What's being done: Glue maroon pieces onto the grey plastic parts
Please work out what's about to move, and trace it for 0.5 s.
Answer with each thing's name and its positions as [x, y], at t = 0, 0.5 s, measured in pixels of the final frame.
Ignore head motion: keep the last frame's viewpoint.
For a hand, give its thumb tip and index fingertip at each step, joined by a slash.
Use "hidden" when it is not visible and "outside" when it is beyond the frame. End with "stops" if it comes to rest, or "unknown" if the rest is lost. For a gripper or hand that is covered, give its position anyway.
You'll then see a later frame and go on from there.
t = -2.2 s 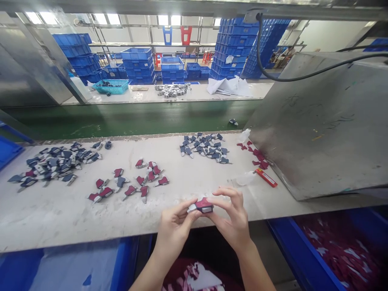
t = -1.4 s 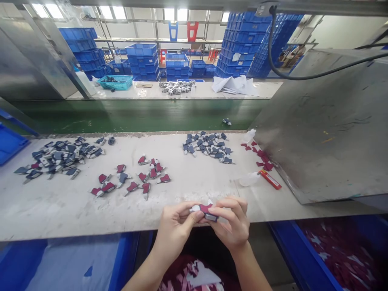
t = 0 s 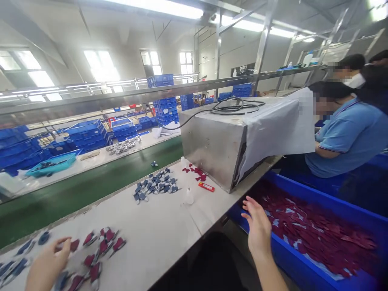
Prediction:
left hand: [67, 238]/[71, 243] [135, 173]/[129, 176]
right hand: [245, 205]/[242, 201] [249, 174]/[245, 175]

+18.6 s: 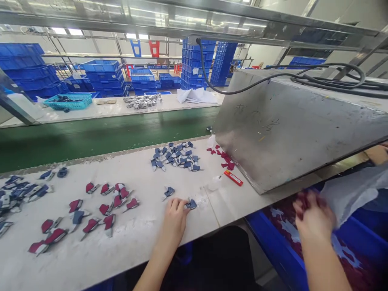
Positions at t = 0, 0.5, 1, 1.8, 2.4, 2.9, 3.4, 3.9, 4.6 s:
grey plastic part: [191, 205] [184, 209] [184, 209] [171, 209] stops
translucent glue bottle: [214, 184] [214, 184] [214, 184] [200, 205] [194, 205] [194, 205] [198, 208] [193, 210] [189, 210]
left hand: [187, 207]/[191, 204] [180, 213]/[184, 209] [180, 212]/[182, 209] [168, 214]/[169, 209] stops

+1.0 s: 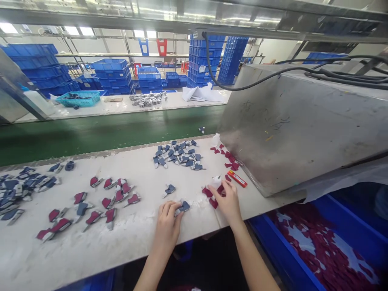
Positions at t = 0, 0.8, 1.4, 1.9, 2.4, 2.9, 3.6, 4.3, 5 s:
grey plastic part: [184, 207] [171, 207] [171, 207] [171, 208] [171, 207] [171, 208] [170, 209] [173, 210] [175, 210]
grey plastic part: [202, 130] [202, 130] [202, 130] [202, 130] [202, 130] [202, 130] [202, 130] [202, 130] [139, 140]
translucent glue bottle: [215, 183] [200, 205] [194, 204] [195, 204] [198, 207] [192, 209] [189, 209] [207, 194] [202, 191]
left hand: [180, 211]/[182, 207] [168, 211]/[170, 207] [168, 211]/[169, 207] [168, 211]/[169, 207] [168, 212]/[169, 207] [168, 212]/[169, 207] [169, 211]/[169, 207] [171, 208]/[169, 199] [141, 142]/[139, 141]
right hand: [210, 187]/[217, 181] [194, 203]/[193, 200] [186, 203]/[186, 201] [187, 202]/[187, 201] [190, 206]/[191, 204] [185, 208]/[187, 210] [182, 206]/[182, 208] [198, 195]/[202, 191] [195, 192]/[203, 182]

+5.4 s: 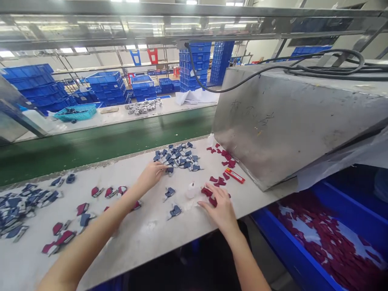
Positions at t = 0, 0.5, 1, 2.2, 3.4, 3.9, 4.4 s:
grey plastic part: [175, 212] [175, 211] [182, 213] [186, 223] [186, 221] [186, 218] [183, 227]
grey plastic part: [169, 171] [170, 178] stops
single maroon piece: hidden [212, 201] [194, 215] [190, 225] [187, 227] stops
left hand: [163, 170]/[168, 169] [173, 217]/[172, 209] [180, 219]/[180, 212] [187, 227]/[186, 219] [187, 231]/[185, 223] [184, 227]/[184, 219] [183, 229]/[185, 220]
right hand: [199, 201]/[203, 185] [214, 205]/[215, 199] [198, 213]/[193, 210] [194, 222]/[189, 215] [189, 221]/[184, 217] [185, 221]/[184, 214] [189, 224]/[188, 217]

